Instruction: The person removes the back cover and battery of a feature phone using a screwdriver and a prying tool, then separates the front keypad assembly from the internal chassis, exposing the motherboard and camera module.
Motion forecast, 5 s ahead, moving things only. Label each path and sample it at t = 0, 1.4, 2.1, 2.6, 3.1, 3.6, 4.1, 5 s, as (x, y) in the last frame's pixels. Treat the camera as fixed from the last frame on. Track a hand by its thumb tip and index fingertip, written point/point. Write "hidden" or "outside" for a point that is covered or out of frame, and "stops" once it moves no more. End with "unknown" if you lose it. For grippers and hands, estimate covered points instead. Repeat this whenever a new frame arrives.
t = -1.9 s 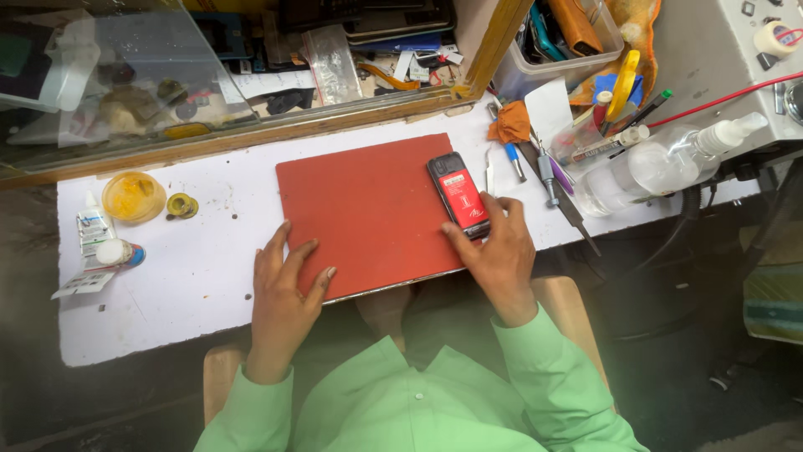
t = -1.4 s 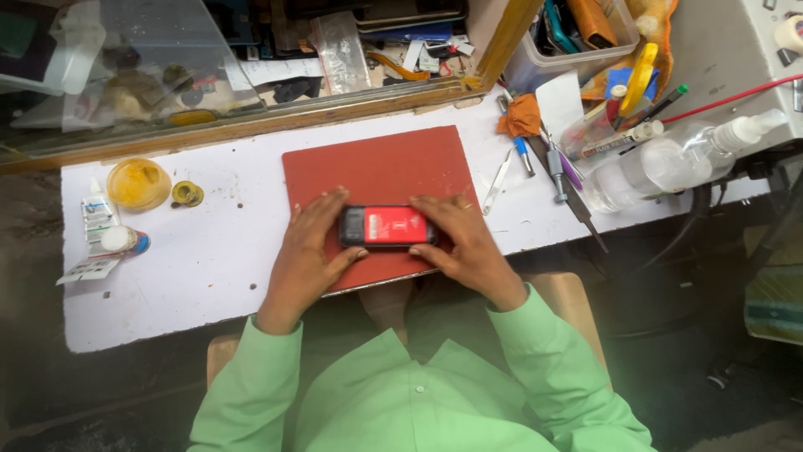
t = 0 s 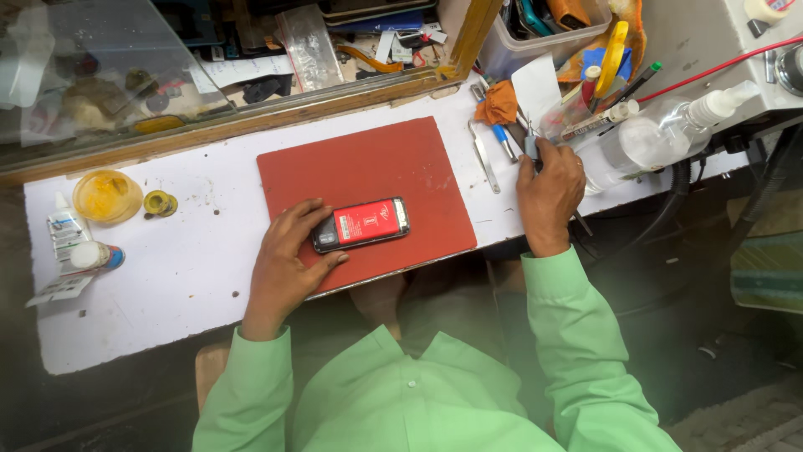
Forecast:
gray precision screwdriver: (532, 147) (423, 218) (472, 219) (449, 229) (427, 226) (427, 220) (427, 215) (432, 204)
left hand: (346, 258)/(328, 210) (393, 217)/(397, 204) (357, 245)/(339, 200) (351, 258)/(328, 206) stops
right hand: (524, 158)/(538, 142) (432, 227)/(428, 204) (476, 229)/(478, 209) (451, 236)/(447, 214) (421, 233)/(424, 210) (425, 228)/(419, 216) (417, 227)/(413, 197) (426, 219)/(443, 188)

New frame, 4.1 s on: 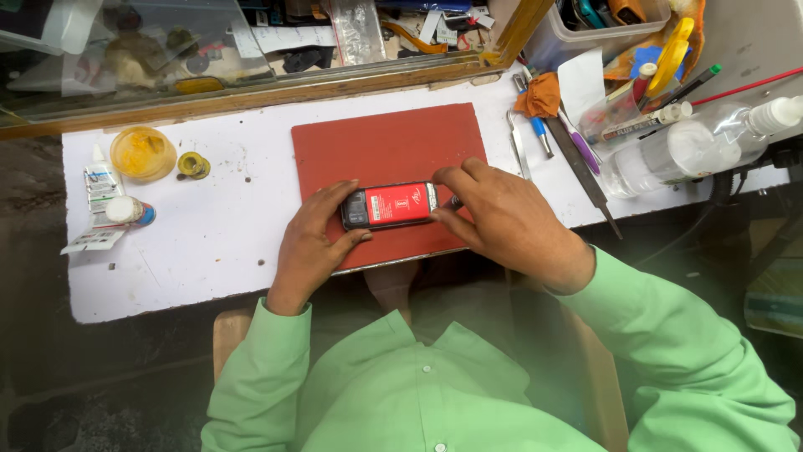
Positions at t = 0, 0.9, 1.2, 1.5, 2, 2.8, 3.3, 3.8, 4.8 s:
gray precision screwdriver: (454, 203) (460, 193) (464, 201) (457, 200) (453, 197) (456, 200) (457, 199) (426, 264) (410, 296)
left hand: (371, 237)/(354, 182) (372, 237)/(353, 184) (372, 238)/(355, 184) (373, 237)/(355, 185) (372, 238)/(356, 185) (373, 240)/(355, 186) (373, 239)/(356, 185) (373, 243)/(359, 190) (376, 240)/(364, 194)
right hand: (441, 215)/(440, 185) (449, 208)/(472, 178) (442, 213)/(481, 184) (456, 217)/(474, 191) (458, 205)/(461, 183) (446, 218)/(475, 193) (461, 209)/(467, 190) (469, 222)/(455, 203) (382, 300)/(365, 280)

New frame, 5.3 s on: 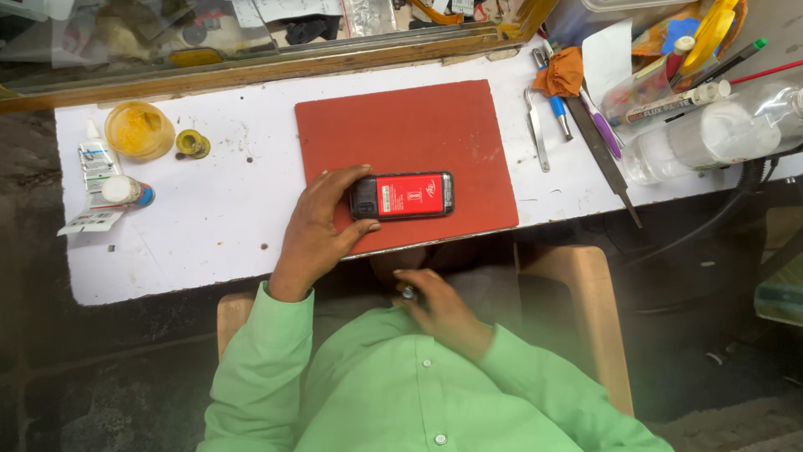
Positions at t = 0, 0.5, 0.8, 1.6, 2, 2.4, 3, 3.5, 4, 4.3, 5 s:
gray precision screwdriver: (409, 293) (427, 381) (489, 247) (495, 232) (491, 230) (468, 209) (466, 207) (464, 205) (464, 208) (488, 190) (477, 181)
left hand: (377, 227)/(366, 169) (376, 229)/(363, 176) (376, 230)/(363, 176) (377, 229)/(364, 171) (378, 229)/(364, 169) (378, 227)/(363, 168) (378, 228)/(363, 167) (379, 226)/(363, 165) (377, 228)/(361, 167) (379, 224)/(366, 170) (416, 180)/(419, 174)
right hand: (398, 303)/(395, 270) (424, 375)/(398, 360) (482, 251)/(483, 221) (489, 234)/(498, 222) (486, 234)/(496, 220) (464, 218)/(468, 199) (460, 227)/(452, 209) (465, 215)/(454, 197) (489, 225)/(473, 215) (491, 203)/(494, 186) (474, 192)/(488, 172)

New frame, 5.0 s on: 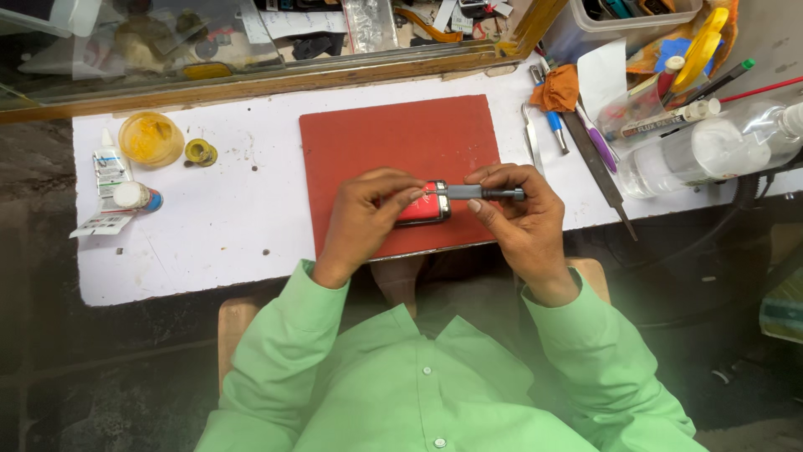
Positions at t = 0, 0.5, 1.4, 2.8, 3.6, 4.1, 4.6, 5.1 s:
gray precision screwdriver: (477, 192) (497, 183) (487, 187) (454, 156) (460, 161) stops
left hand: (417, 190)/(420, 185) (378, 227)/(353, 176) (380, 239)/(363, 186) stops
right hand: (473, 203)/(487, 183) (494, 193)/(508, 169) (482, 194)/(488, 170) (454, 171)/(460, 134) (455, 174)/(472, 139) (463, 167)/(471, 136) (457, 175)/(477, 143) (450, 171)/(472, 137)

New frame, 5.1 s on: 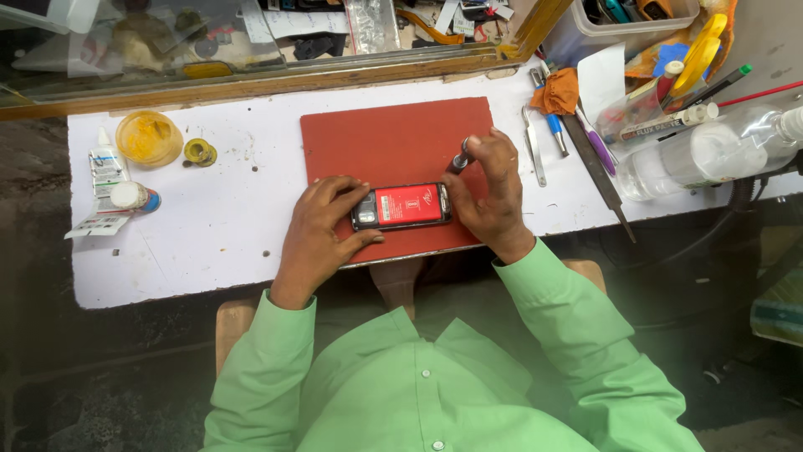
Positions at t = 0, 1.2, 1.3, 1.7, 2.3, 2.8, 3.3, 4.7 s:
gray precision screwdriver: (460, 161) (458, 160) (457, 159) (463, 152) (484, 155) (491, 150) (477, 157) (399, 219)
left hand: (381, 240)/(368, 187) (382, 240)/(368, 187) (381, 241)/(368, 187) (382, 240)/(367, 187) (382, 240)/(365, 184) (415, 194)/(407, 175) (427, 180)/(431, 176) (379, 235)/(364, 184)
right hand: (449, 173)/(472, 139) (465, 181)/(471, 143) (447, 177)/(473, 139) (448, 167)/(479, 127) (473, 170)/(517, 127) (479, 165)/(540, 119) (468, 171)/(523, 124) (392, 235)/(415, 202)

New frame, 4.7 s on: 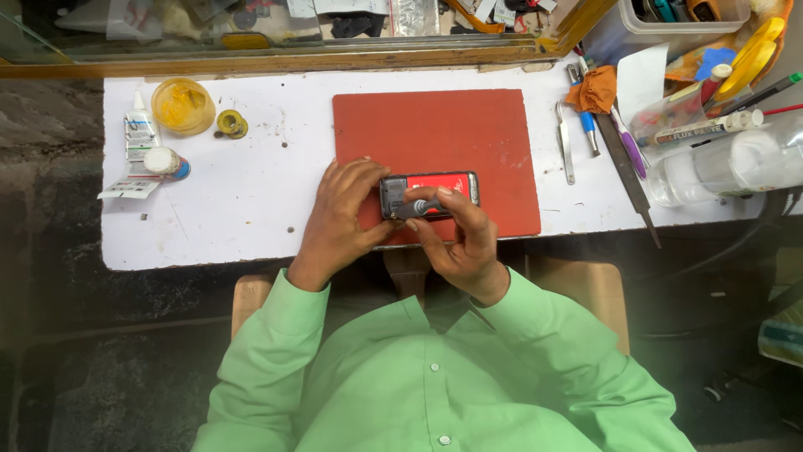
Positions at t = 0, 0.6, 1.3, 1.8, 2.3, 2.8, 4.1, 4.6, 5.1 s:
black feature phone with red battery: (429, 192) (434, 185) (474, 183) (460, 183) (470, 182) (477, 178) (424, 190) (425, 192) (438, 182)
gray precision screwdriver: (420, 207) (395, 201) hidden hidden hidden hidden (420, 216) (422, 220) (396, 220)
right hand: (411, 223)/(439, 191) (389, 217)/(388, 187) (375, 207)/(382, 198) (379, 232)/(369, 208) (372, 223)/(362, 196) (371, 197)/(379, 186) (429, 227)/(420, 205) (430, 232)/(423, 211) (406, 235)/(389, 217)

